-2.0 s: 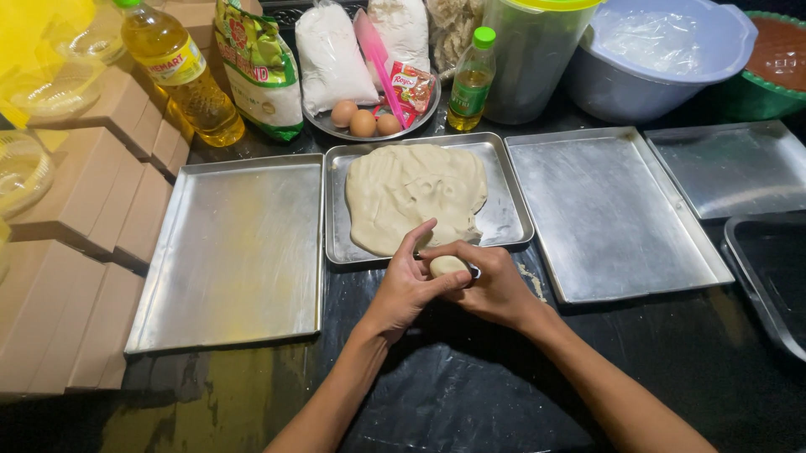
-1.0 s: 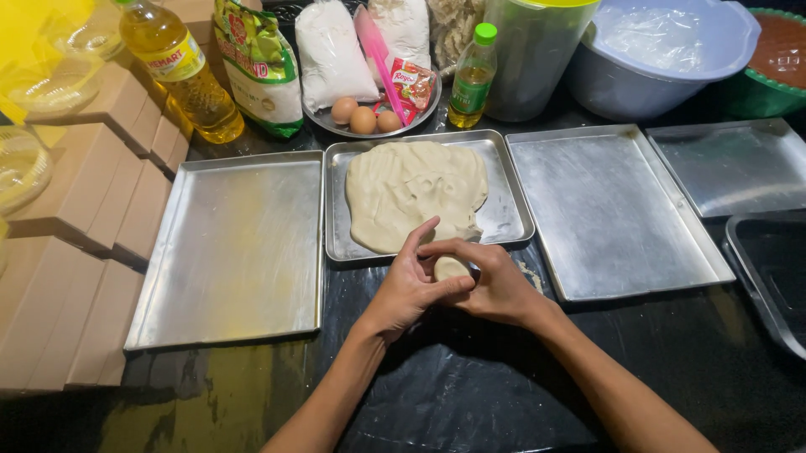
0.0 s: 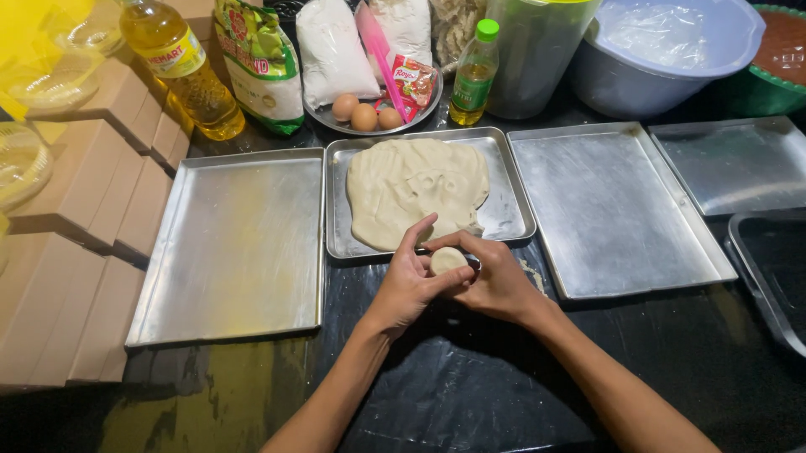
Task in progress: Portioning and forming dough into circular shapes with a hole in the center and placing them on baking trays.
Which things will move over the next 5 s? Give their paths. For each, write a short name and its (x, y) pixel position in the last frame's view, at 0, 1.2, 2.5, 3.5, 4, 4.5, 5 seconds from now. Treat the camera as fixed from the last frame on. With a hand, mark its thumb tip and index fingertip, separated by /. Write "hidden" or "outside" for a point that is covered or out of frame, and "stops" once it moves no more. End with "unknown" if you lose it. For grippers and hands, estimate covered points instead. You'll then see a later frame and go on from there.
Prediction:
small dough ball: (448, 262) (454, 263) (450, 268) (455, 267) (458, 273) (463, 278) (463, 276)
left hand: (465, 275)/(434, 217) (456, 260)/(432, 216) (441, 247)/(438, 219) (465, 283)/(439, 218) (467, 293)/(440, 221) (461, 267)/(437, 222) (464, 267)/(439, 223)
right hand: (440, 286)/(432, 248) (434, 289)/(432, 247) (433, 296)/(425, 248) (441, 289)/(428, 253) (441, 295)/(442, 273) (437, 292)/(428, 261) (438, 289)/(441, 273)

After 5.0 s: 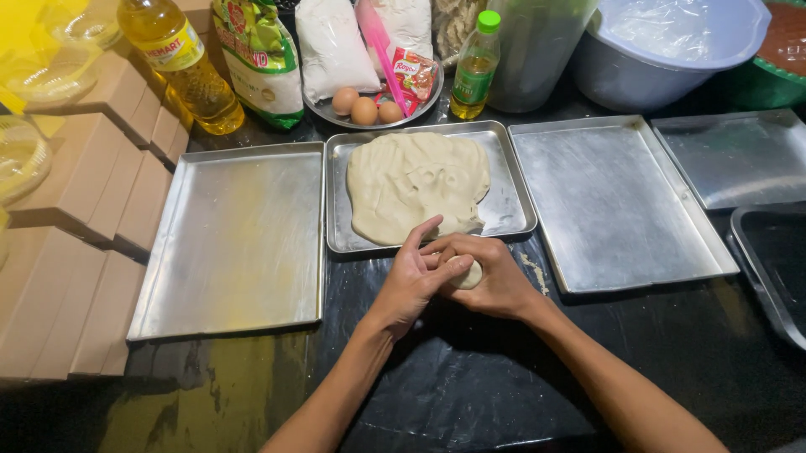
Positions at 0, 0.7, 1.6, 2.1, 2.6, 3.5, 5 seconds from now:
small dough ball: (465, 272) (462, 268) (450, 258) (444, 262) (447, 260) (450, 261) (458, 264)
left hand: (465, 262)/(440, 218) (474, 287)/(446, 217) (439, 244)/(428, 209) (438, 242)/(426, 212) (438, 242)/(429, 215) (443, 247)/(429, 213) (452, 255)/(428, 216)
right hand: (439, 284)/(442, 268) (444, 289)/(442, 269) (450, 270)/(435, 239) (449, 248)/(429, 240) (438, 282)/(427, 243) (435, 292)/(429, 245) (435, 283)/(435, 251)

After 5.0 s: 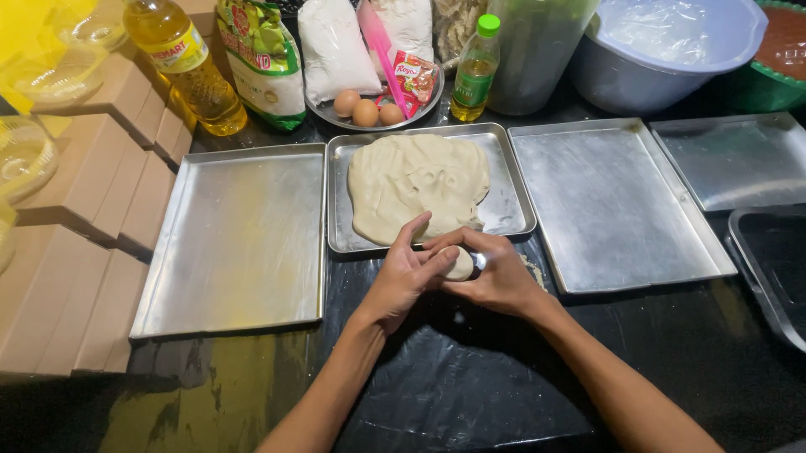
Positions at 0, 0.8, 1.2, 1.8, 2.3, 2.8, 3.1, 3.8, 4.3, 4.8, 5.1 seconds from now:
left hand: (452, 253)/(428, 216) (461, 273)/(430, 213) (460, 275)/(429, 214) (458, 272)/(432, 218) (455, 274)/(430, 215) (455, 274)/(432, 214) (463, 269)/(434, 216) (463, 276)/(436, 215) (454, 264)/(432, 215) (455, 271)/(428, 213) (415, 224)/(426, 213)
right hand: (434, 281)/(434, 250) (437, 290)/(424, 246) (437, 289)/(424, 245) (441, 279)/(438, 239) (438, 295)/(425, 243) (439, 288)/(431, 245) (442, 291)/(430, 241) (442, 283)/(431, 246) (436, 287)/(429, 251) (441, 289)/(429, 240) (448, 262)/(433, 237)

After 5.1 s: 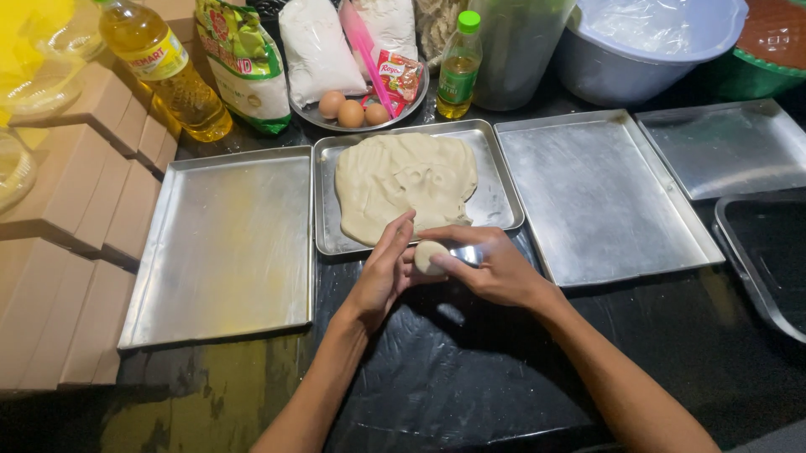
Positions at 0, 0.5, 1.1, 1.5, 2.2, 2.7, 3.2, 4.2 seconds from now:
small dough ball: (431, 257) (438, 262) (440, 269) stops
left hand: (402, 224)/(414, 212) (406, 229)/(403, 223) (447, 292)/(430, 254) (444, 293)/(439, 251) (429, 279)/(425, 258) (431, 280)/(422, 259) (430, 282)/(420, 260) (442, 291)/(433, 256)
right hand: (436, 261)/(421, 236) (440, 262)/(431, 243) (448, 261)/(447, 251) (458, 266)/(441, 251) (443, 287)/(435, 258) (453, 284)/(447, 254) (459, 280)/(454, 261) (456, 286)/(449, 255)

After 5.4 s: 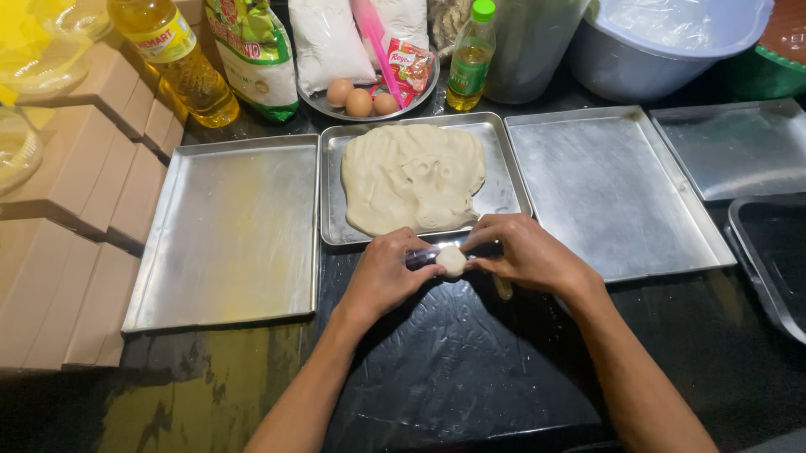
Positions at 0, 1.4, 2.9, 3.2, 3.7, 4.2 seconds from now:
left hand: (440, 271)/(433, 250) (439, 271)/(427, 255) (421, 236)/(419, 231) (420, 234)/(419, 229) stops
right hand: (471, 269)/(464, 250) (471, 269)/(463, 254) (441, 272)/(438, 254) (433, 271)/(430, 249) (439, 275)/(434, 259) (464, 266)/(445, 249)

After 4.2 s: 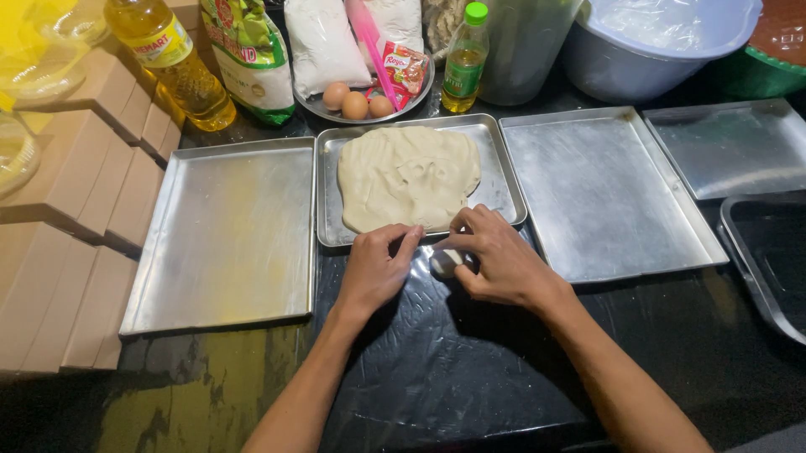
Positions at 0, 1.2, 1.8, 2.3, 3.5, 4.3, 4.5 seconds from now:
small translucent cap (hole cutter): hidden hidden hidden hidden (493, 268) (471, 229) (471, 229)
left hand: (419, 229)/(417, 231) (437, 261)/(433, 248) (451, 283)/(441, 246) (452, 284)/(437, 249) (439, 275)/(445, 260) (444, 280)/(437, 269) (445, 281)/(438, 270)
right hand: (461, 266)/(442, 249) (482, 259)/(463, 253) (478, 260)/(460, 248) (473, 261)/(460, 249) (475, 261)/(497, 239) (465, 241)/(471, 219) (464, 243)/(469, 220)

